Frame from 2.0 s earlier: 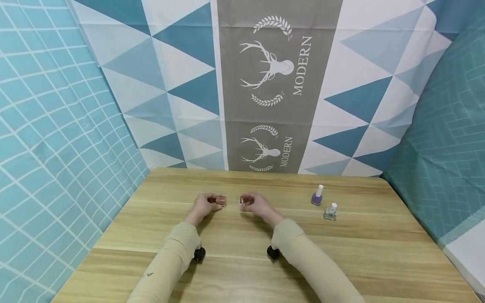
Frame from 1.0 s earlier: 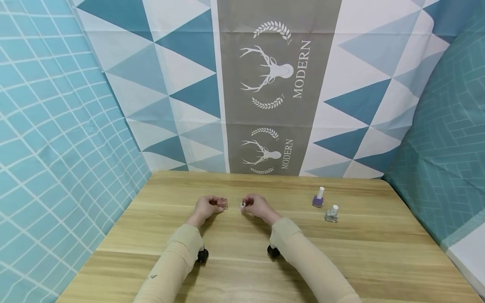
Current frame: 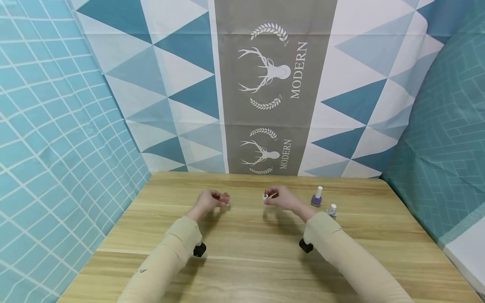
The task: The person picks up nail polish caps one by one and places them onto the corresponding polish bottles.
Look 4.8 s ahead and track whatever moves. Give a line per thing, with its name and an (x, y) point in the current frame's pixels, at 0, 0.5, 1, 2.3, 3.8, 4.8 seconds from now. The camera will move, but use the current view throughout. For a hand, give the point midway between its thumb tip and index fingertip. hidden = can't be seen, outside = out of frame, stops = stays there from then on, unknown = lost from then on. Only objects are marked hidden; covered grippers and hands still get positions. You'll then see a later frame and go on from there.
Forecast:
pink nail polish bottle: (225, 199) (228, 196) (234, 194) (262, 206) (279, 218) (280, 217)
white nail polish brush cap: (266, 199) (281, 190) (294, 185) (307, 182) (301, 197) (300, 202)
left hand: (220, 202) (222, 199) (227, 198) (258, 211) (277, 221) (276, 220)
right hand: (261, 201) (276, 192) (289, 185) (301, 184) (298, 199) (295, 204)

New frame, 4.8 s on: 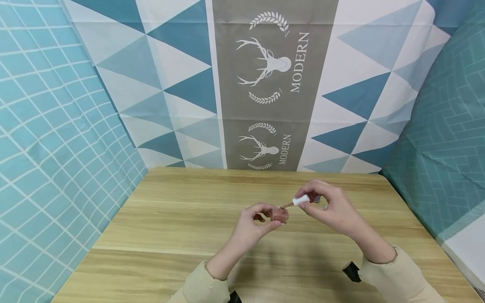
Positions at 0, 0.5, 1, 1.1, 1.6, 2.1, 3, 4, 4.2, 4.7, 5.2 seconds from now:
white nail polish brush cap: (300, 200) (299, 202) (297, 203) (296, 202) (294, 201) (292, 201) (291, 206) (289, 205) (289, 204) (284, 201) (284, 204)
right hand: (295, 203) (293, 205) (291, 206) (290, 205) (288, 204) (286, 204) (285, 210) (283, 211) (285, 210) (279, 196) (279, 201)

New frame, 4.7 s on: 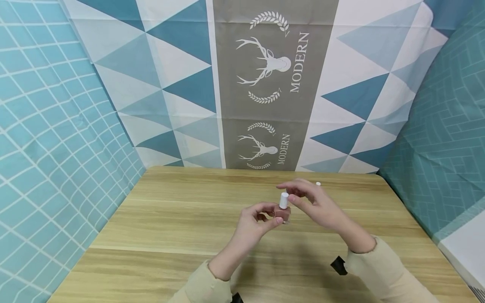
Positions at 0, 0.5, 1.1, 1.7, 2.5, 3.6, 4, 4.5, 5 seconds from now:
right hand: (279, 195) (279, 200) (282, 205) (278, 201) (280, 206) (278, 198) (282, 204) (283, 207) (283, 208)

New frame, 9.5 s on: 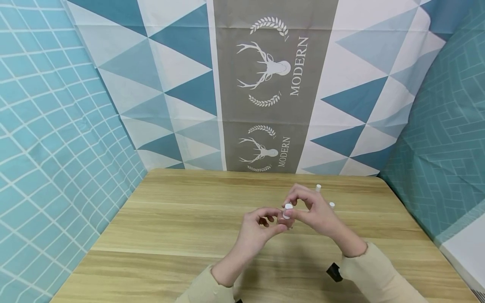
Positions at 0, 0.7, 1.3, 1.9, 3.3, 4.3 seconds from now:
pink nail polish bottle: (286, 221) (287, 222) (286, 220) (285, 218) (309, 207) (310, 212)
white nail polish brush cap: (288, 210) (288, 211) (287, 211) (287, 208) (312, 198) (313, 204)
left hand: (283, 222) (284, 222) (284, 221) (284, 220) (250, 217) (234, 226)
right hand: (281, 212) (281, 214) (281, 214) (281, 211) (306, 199) (309, 206)

